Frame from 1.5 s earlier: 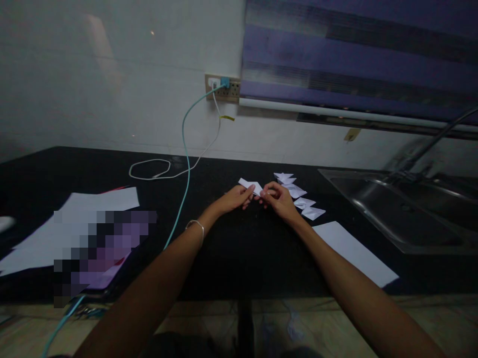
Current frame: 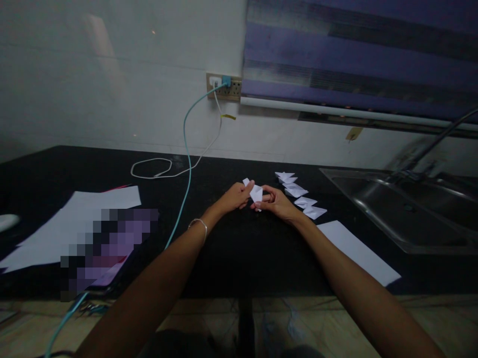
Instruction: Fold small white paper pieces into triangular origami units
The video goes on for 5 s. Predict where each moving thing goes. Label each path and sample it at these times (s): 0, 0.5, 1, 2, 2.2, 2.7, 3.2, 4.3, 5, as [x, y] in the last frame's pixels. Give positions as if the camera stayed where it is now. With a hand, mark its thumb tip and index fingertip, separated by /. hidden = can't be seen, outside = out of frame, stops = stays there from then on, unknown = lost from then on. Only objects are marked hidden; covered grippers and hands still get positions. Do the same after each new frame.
small folded white paper: [255, 193] [255, 197] [259, 192] [254, 193] [256, 196] [254, 202] [252, 208] stops
left hand: [256, 183]/[248, 204] [262, 195]/[255, 207] [262, 191]/[254, 204] [256, 183]/[258, 197] [258, 186]/[262, 202] [259, 192]/[261, 204] [260, 200]/[258, 208] [261, 193]/[256, 207] [261, 192]/[259, 204]
right hand: [256, 205]/[254, 194] [259, 195]/[259, 198] [261, 194]/[263, 196] [265, 188]/[261, 193] [264, 188]/[261, 193] [261, 194]/[260, 197] [260, 198]/[261, 201] [260, 193]/[264, 195] [260, 194]/[263, 190]

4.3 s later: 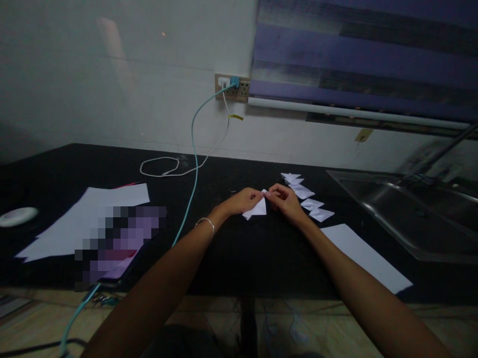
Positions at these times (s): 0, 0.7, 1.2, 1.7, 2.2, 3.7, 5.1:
small folded white paper: [258, 207] [259, 206] [259, 206] [262, 202] [263, 204] [267, 186] [266, 184]
left hand: [268, 194]/[261, 207] [267, 193]/[265, 204] [265, 196]/[264, 201] [266, 195]/[263, 199] [266, 197]/[263, 203] [266, 186]/[264, 197] [264, 186]/[260, 197]
right hand: [267, 193]/[270, 196] [266, 194]/[270, 191] [265, 194]/[263, 192] [269, 191]/[266, 191] [268, 192]/[266, 194] [261, 201]/[259, 200] [263, 196]/[264, 202]

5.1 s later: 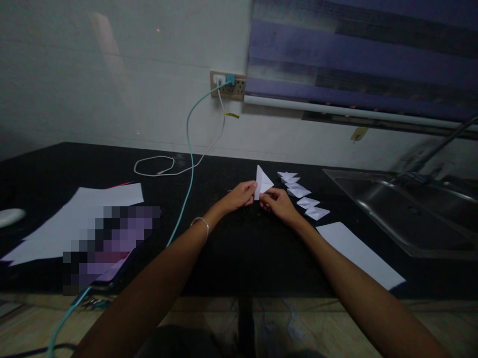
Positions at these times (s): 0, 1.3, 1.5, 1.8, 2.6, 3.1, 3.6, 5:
right hand: [259, 195]/[260, 201] [259, 193]/[259, 198] [259, 194]/[259, 199] [260, 195]/[262, 203] [264, 197]/[269, 205] [261, 202]/[264, 208] [254, 200]/[262, 205] [270, 191]/[266, 188]

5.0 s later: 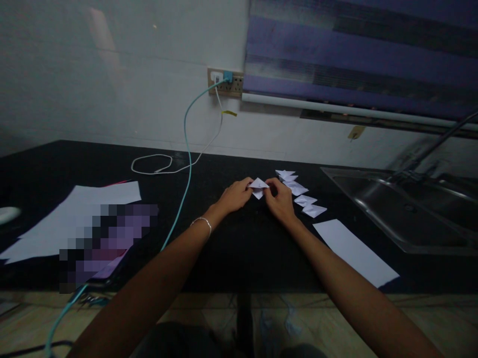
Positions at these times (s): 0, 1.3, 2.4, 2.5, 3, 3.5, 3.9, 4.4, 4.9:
left hand: [254, 189]/[257, 190] [263, 189]/[264, 197] [262, 199]/[257, 188] [262, 199]/[257, 189] [267, 198]/[255, 212] [266, 201]/[253, 214] [264, 190]/[255, 205] [259, 182]/[253, 203] [255, 180]/[247, 195]
right hand: [267, 189]/[263, 186] [265, 192]/[257, 183] [260, 189]/[258, 187] [260, 189]/[258, 188] [265, 182]/[265, 191] [268, 180]/[268, 190] [261, 186]/[263, 195] [263, 184]/[260, 199] [261, 187]/[259, 194]

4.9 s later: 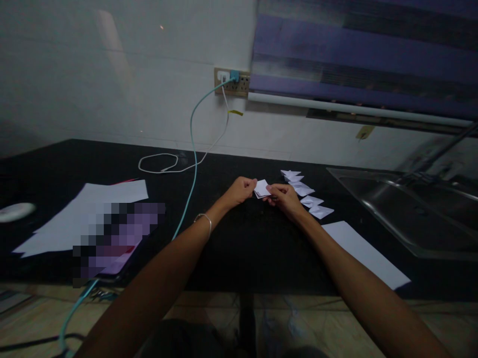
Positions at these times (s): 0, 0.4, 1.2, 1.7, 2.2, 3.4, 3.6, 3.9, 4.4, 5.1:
left hand: [261, 180]/[252, 195] [261, 177]/[256, 184] [261, 181]/[259, 180] [261, 179]/[258, 181] [260, 180]/[259, 185] [265, 186]/[262, 194] [265, 186]/[264, 193] [263, 184]/[264, 189] [260, 181]/[264, 180] [260, 187]/[262, 183]
right hand: [267, 187]/[264, 194] [268, 188]/[268, 183] [273, 184]/[270, 182] [273, 183]/[270, 183] [270, 185]/[267, 185] [267, 188]/[269, 186] [270, 185]/[270, 184] [271, 183]/[268, 182] stops

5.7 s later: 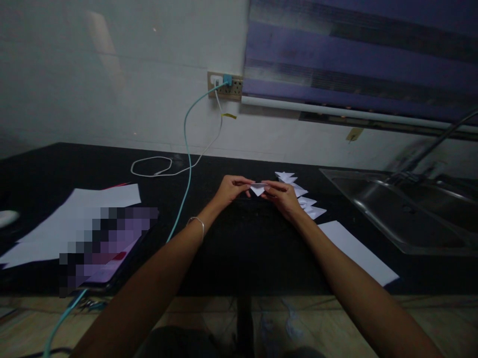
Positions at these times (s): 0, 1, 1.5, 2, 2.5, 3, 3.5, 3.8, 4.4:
left hand: [253, 187]/[255, 183] [258, 188]/[254, 201] [258, 190]/[253, 203] [263, 195]/[256, 203] [263, 193]/[259, 205] [259, 186]/[256, 201] [257, 182]/[249, 202] [257, 181]/[251, 199] [258, 185]/[255, 195]
right hand: [265, 188]/[263, 183] [264, 188]/[259, 182] [259, 192]/[258, 192] [260, 190]/[260, 189] [264, 187]/[262, 187] [267, 184]/[265, 195] [267, 186]/[264, 197] [266, 192]/[263, 186] [267, 189]/[263, 188]

